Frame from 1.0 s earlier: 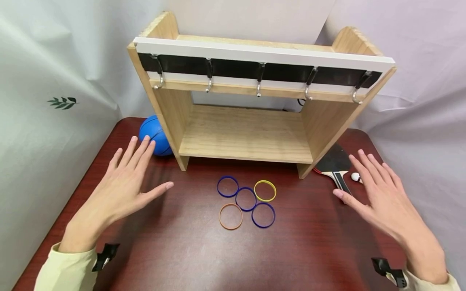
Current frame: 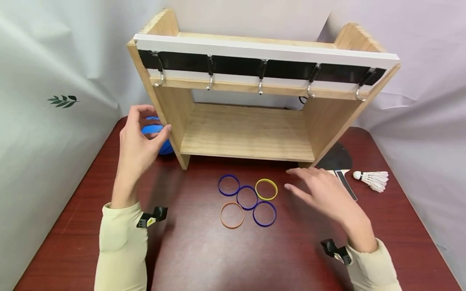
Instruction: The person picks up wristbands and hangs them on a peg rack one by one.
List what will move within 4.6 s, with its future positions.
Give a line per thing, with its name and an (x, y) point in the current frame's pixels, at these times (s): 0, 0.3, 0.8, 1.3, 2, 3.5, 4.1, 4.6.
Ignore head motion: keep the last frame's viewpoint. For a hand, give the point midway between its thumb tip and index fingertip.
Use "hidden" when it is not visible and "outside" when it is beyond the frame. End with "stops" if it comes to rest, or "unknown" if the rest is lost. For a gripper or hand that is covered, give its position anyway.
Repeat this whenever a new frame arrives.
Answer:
yellow wristband: (267, 189) (267, 189) (267, 189) (266, 190) (267, 186) (159, 100) (166, 100) (166, 100)
right hand: (286, 181) (276, 185) (272, 185) (271, 185) (272, 179) (156, 82) (191, 115) (246, 180)

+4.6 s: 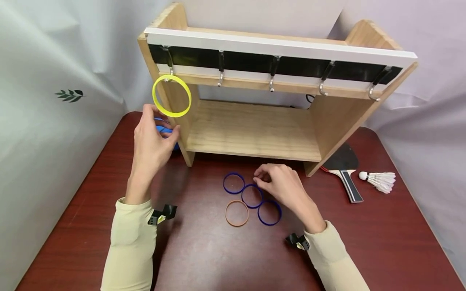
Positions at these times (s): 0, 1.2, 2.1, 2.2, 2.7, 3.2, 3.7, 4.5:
blue wristband: (252, 196) (253, 188) (260, 171) (260, 171) (236, 149) (219, 99) stops
right hand: (252, 179) (255, 178) (262, 161) (261, 160) (243, 133) (228, 81) (228, 83) (261, 184)

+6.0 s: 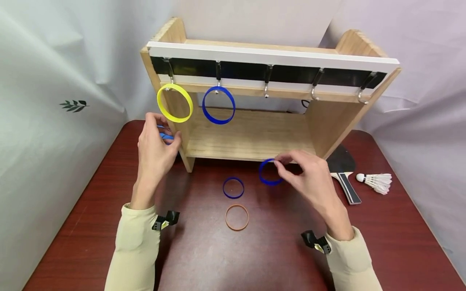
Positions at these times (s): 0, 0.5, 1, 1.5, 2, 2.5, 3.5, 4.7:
blue wristband: (272, 172) (268, 115) (263, 110) stops
right hand: (274, 163) (281, 97) (272, 92) (272, 92) (282, 115) (243, 167) (237, 180) (236, 178)

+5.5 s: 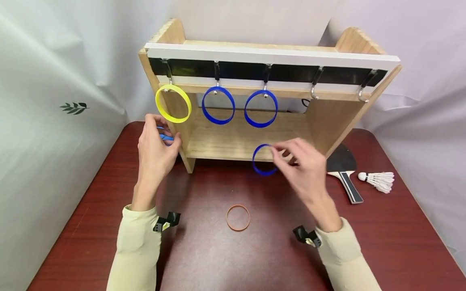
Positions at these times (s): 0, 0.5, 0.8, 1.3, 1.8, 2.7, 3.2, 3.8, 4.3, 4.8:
blue wristband: (266, 160) (309, 116) (309, 112) stops
orange wristband: (238, 217) (238, 217) (238, 217) (238, 217) (238, 217) (239, 218) (239, 218) (255, 196) (288, 168) (373, 117)
right hand: (271, 148) (329, 96) (328, 93) (329, 97) (302, 141) (237, 209) (240, 210) (255, 189) (293, 157) (393, 100)

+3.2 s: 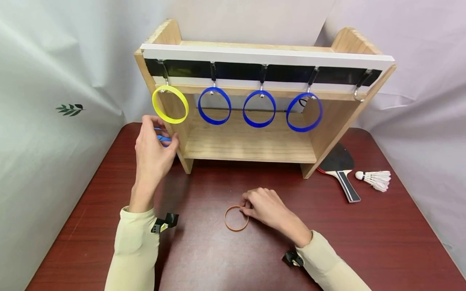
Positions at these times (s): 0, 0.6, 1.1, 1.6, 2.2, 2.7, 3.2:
orange wristband: (237, 218) (252, 196) (285, 168) (368, 116) (354, 113) stops
right hand: (238, 211) (253, 189) (290, 157) (388, 100) (375, 94) stops

